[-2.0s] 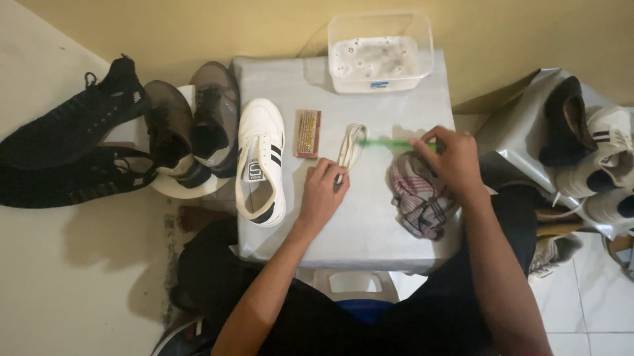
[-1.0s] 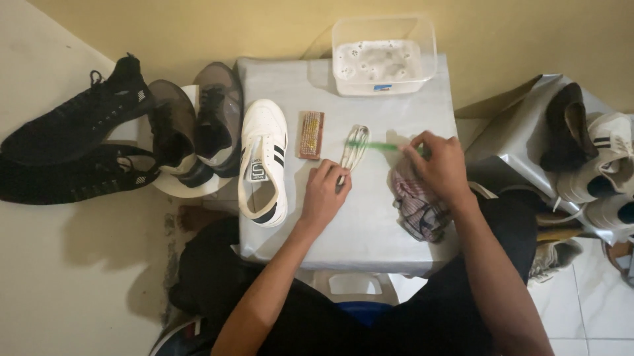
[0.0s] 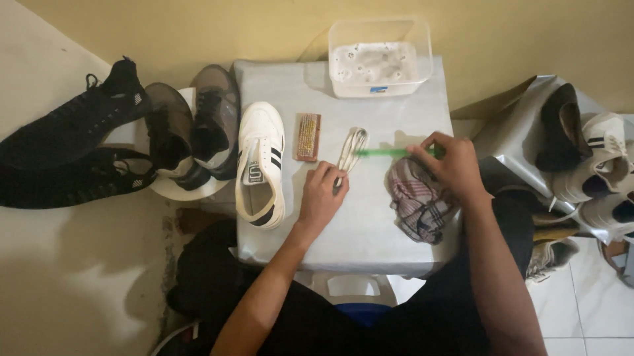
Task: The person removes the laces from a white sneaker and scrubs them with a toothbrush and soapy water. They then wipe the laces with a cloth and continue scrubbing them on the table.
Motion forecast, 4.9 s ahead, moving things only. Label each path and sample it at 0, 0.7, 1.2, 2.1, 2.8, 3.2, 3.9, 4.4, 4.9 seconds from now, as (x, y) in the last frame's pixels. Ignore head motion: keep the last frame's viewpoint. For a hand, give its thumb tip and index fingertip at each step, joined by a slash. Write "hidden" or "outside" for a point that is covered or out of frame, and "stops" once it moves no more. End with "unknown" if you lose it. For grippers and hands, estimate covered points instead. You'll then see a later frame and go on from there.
green toothbrush: (394, 152) (391, 153) (387, 157) (392, 149) (392, 143) (383, 147) (404, 141) (398, 136) (391, 138)
right hand: (411, 151)/(425, 153) (408, 146)/(424, 150) (407, 150)/(420, 152) (407, 148)/(420, 151) (406, 146)/(418, 150) (408, 142)/(414, 146) (424, 138)/(435, 144) (422, 134)/(432, 142) (410, 139)/(421, 142)

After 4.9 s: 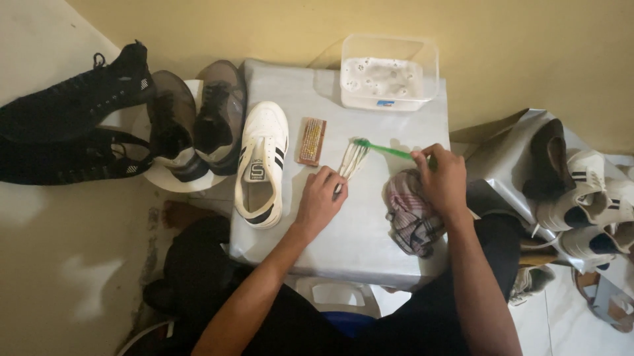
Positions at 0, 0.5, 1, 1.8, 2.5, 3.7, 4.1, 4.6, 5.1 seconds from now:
green toothbrush: (393, 151) (399, 151) (394, 146) (390, 156) (402, 156) (397, 165) (400, 152) stops
right hand: (412, 154)/(422, 158) (416, 152)/(426, 158) (415, 156)/(420, 159) (409, 158)/(417, 160) (424, 159)/(429, 162) (421, 159)/(429, 164) stops

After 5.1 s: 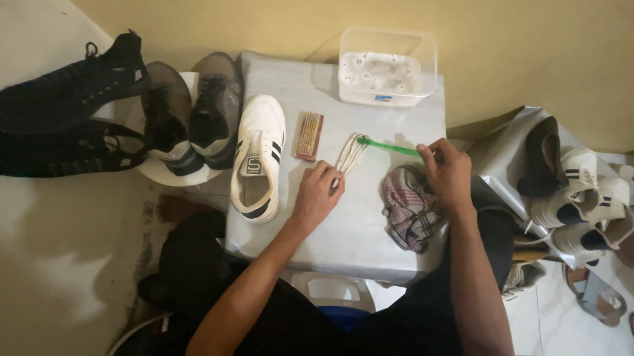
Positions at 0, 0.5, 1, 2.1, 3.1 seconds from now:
green toothbrush: (396, 148) (400, 149) (393, 163) (394, 150) (389, 128)
plaid cloth: (412, 208) (412, 208) (412, 208) (412, 208) (395, 190)
right hand: (416, 150)/(427, 158) (420, 151)/(428, 156) (417, 154)/(424, 163) (417, 149)/(423, 157) (390, 176)/(401, 163)

